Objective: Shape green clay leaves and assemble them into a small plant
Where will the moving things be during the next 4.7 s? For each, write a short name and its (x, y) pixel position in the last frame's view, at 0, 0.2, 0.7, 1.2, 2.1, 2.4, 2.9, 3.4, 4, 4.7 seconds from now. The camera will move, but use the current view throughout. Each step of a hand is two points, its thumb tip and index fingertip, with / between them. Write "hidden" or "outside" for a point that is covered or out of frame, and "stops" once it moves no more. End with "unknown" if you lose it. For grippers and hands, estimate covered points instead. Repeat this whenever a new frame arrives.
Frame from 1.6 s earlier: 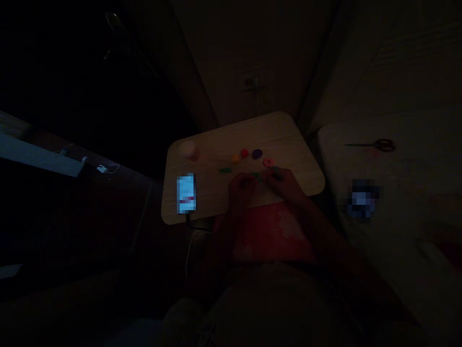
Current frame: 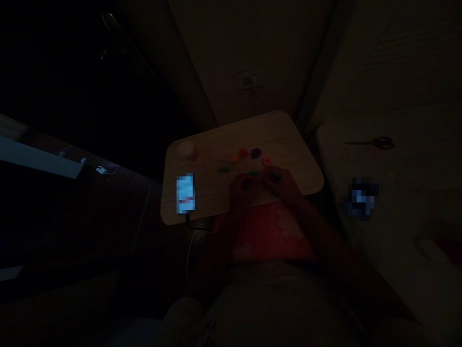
left hand: (258, 180)/(256, 183) (258, 180)/(256, 183) (259, 180)/(256, 182) (258, 179)/(253, 176) (260, 181)/(252, 177) (259, 181)/(252, 176) (251, 180)/(249, 180) (250, 191)/(254, 185) (253, 194)/(260, 183) (260, 196)/(265, 182)
right hand: (260, 180)/(261, 180) (260, 179)/(261, 180) (261, 179)/(261, 179) (262, 176)/(263, 178) (260, 181)/(264, 182) (261, 182)/(265, 183) (263, 177)/(265, 180) (260, 178)/(264, 181) (268, 170)/(270, 170) (268, 177)/(263, 176)

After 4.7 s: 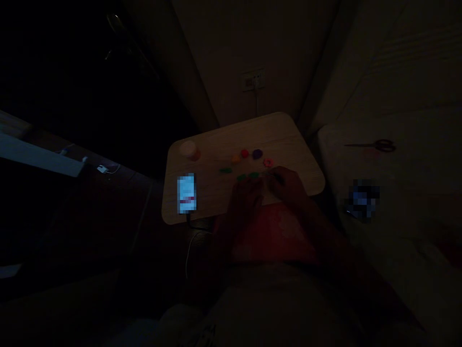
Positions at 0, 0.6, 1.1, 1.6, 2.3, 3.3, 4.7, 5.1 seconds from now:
left hand: (261, 197)/(266, 183) (257, 195)/(260, 185) (247, 186)/(248, 181) (255, 184)/(255, 183) (251, 185)/(253, 185) (251, 185)/(252, 186) (258, 190)/(261, 186) (260, 192)/(264, 184)

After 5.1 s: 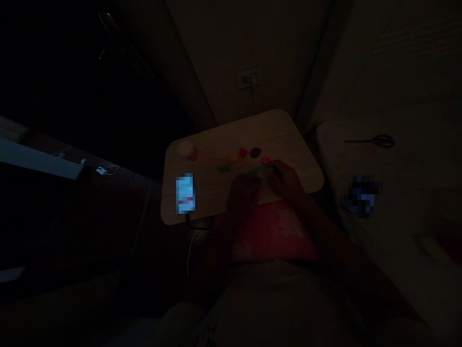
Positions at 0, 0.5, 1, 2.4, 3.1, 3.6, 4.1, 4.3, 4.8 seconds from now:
thin blue sculpting tool: (268, 169) (268, 171) (270, 179) (270, 179) (270, 178) (269, 177) (272, 174) (270, 174) (269, 181)
left hand: (259, 191)/(263, 183) (251, 188)/(253, 185) (259, 196)/(262, 184) (258, 197)/(262, 186) (258, 197)/(262, 185) (257, 196)/(262, 185) (255, 194)/(258, 186) (254, 193)/(255, 184) (253, 192)/(254, 182)
right hand: (268, 173)/(264, 168) (272, 174)/(268, 171) (277, 181)/(273, 179) (274, 183)/(268, 185) (274, 181)/(268, 182) (274, 180)/(268, 181) (277, 178)/(271, 178) (274, 177)/(268, 177) (276, 183)/(270, 181)

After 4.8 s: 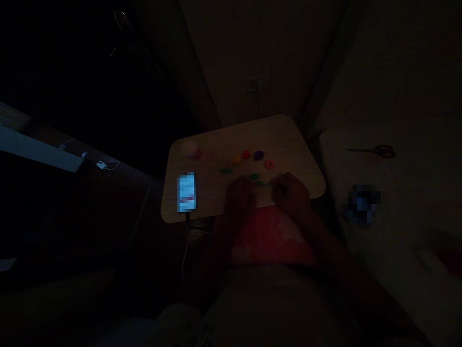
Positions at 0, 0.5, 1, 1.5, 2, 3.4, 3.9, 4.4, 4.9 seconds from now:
left hand: (254, 194)/(256, 185) (259, 199)/(263, 187) stops
right hand: (277, 186)/(272, 185) (276, 184)/(270, 182) (276, 187)/(270, 186) (276, 188)/(270, 189) (275, 188)/(269, 189) (272, 185)/(273, 185) (269, 187)/(267, 187) (267, 181)/(265, 181) (269, 183)/(268, 183)

